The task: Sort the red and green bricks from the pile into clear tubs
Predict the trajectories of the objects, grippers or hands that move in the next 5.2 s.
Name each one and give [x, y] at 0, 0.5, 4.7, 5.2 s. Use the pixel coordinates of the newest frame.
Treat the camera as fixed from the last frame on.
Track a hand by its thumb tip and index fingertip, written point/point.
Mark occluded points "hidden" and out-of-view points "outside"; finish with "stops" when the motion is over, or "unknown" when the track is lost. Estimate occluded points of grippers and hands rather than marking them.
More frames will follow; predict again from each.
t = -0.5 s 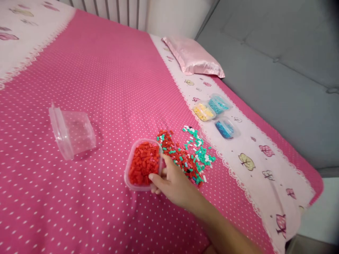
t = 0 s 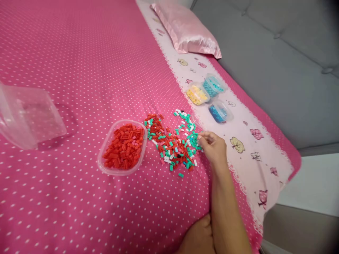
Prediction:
right hand: [197, 137]/[196, 135] [199, 135]/[197, 134] [187, 140]/[188, 138] [183, 141]/[185, 139]

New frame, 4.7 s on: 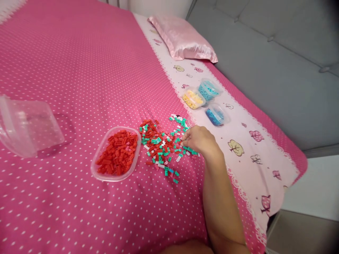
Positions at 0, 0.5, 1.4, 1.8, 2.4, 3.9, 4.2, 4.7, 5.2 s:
right hand: [183, 144]/[183, 142] [179, 144]/[181, 142] [181, 124]/[181, 117] [184, 118]/[181, 116] [176, 140]/[174, 138] [177, 123]/[177, 121] [167, 140]/[172, 139] [163, 148]/[163, 147] [150, 167]/[148, 163]

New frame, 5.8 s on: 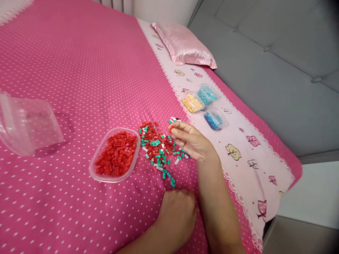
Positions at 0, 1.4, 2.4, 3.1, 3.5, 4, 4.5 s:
handful of red bricks: [172, 129] hidden [176, 126] [183, 128] hidden hidden hidden
right hand: [170, 131]/[170, 129] [158, 162]/[151, 157] [175, 129]/[176, 125] [189, 118]/[187, 118] [168, 141]/[168, 139] [166, 156]/[168, 154] [169, 154]/[167, 154]

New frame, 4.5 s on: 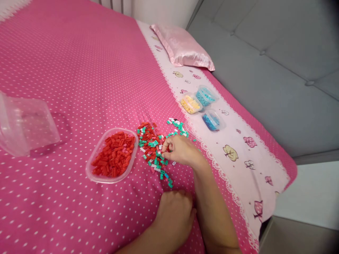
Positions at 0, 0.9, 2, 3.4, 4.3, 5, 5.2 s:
handful of red bricks: hidden [178, 125] hidden hidden [197, 122] hidden hidden
right hand: [166, 155]/[164, 155] [178, 122]/[180, 123] [172, 136]/[173, 135] [173, 145]/[173, 143] [203, 119]/[199, 118] [176, 125]/[176, 128] [172, 127]/[173, 129]

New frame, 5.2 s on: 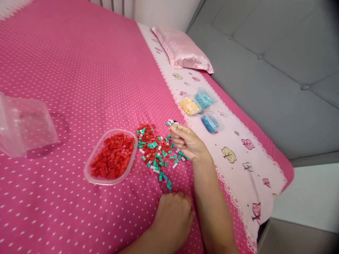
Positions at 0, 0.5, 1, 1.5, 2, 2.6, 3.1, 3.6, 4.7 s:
handful of red bricks: hidden hidden hidden hidden hidden [154, 146] [134, 141] hidden hidden
right hand: [172, 128]/[173, 131] [159, 134]/[160, 137] [157, 136]/[158, 139] [158, 136]/[158, 139] [156, 137]/[157, 139] [152, 136]/[151, 132] [144, 117]/[133, 122] [163, 115]/[144, 118] [209, 163]/[216, 158]

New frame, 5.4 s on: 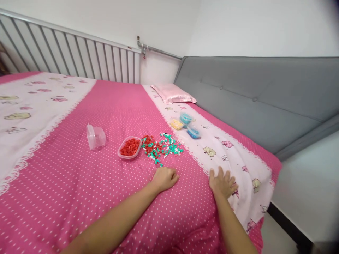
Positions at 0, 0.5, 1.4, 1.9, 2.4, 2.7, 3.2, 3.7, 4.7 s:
left hand: [178, 176]/[173, 180] [178, 175]/[173, 179] [178, 179]/[174, 182] [165, 160]/[163, 156] [167, 164]/[161, 152] [168, 167]/[163, 156] [165, 165]/[161, 164] [166, 164]/[169, 159] [159, 156]/[159, 157]
right hand: [213, 169]/[221, 167] [213, 167]/[222, 167] [205, 162]/[214, 162] stops

